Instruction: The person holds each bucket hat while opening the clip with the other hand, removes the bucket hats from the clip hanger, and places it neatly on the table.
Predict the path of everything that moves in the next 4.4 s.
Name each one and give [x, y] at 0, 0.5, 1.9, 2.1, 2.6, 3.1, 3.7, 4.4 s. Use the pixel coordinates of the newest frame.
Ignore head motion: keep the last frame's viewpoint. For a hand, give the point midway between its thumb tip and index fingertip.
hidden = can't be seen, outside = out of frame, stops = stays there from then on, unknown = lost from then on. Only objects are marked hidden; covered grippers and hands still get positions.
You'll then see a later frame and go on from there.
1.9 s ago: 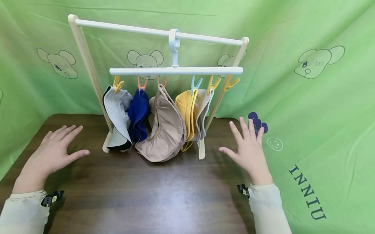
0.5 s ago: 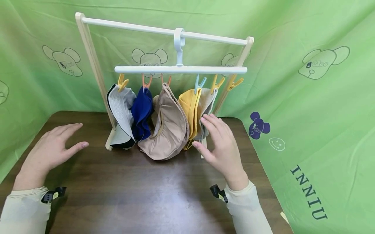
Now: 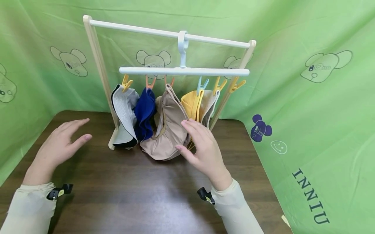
left hand: [101, 127] [104, 120] [129, 88] [131, 86] [136, 85] [140, 84] stops
right hand: [189, 134] [175, 137] [149, 136] [144, 136] [137, 135] [133, 132] [131, 129] [132, 125]

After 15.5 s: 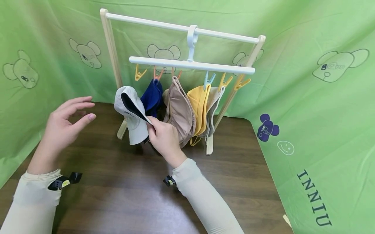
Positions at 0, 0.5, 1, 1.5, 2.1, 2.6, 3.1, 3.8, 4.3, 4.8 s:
light grey bucket hat with black lining: [132, 115] [126, 114] [118, 114] [105, 117] [89, 124] [94, 143] [95, 150] [97, 153] [97, 154] [101, 156]
left hand: [104, 111] [92, 114] [93, 119] [79, 114] [66, 115] [52, 115] [61, 117] [75, 119] [78, 120] [85, 123]
right hand: [157, 121] [151, 122] [145, 123] [139, 125] [129, 124] [124, 136] [121, 145] [124, 155] [126, 158] [130, 160]

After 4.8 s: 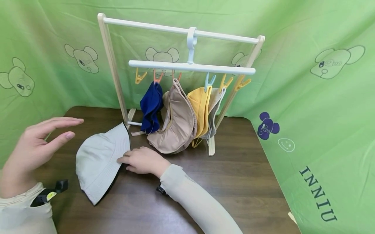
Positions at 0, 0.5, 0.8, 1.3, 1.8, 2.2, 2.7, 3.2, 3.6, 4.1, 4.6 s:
left hand: [86, 129] [90, 129] [96, 130] [103, 131] [109, 132] [118, 135] [134, 137] [145, 119] [153, 102] [157, 88] [165, 80]
right hand: [132, 165] [137, 161] [143, 155] [154, 144] [158, 140] [160, 137] [166, 133] [166, 132] [166, 133] [168, 132] [169, 131]

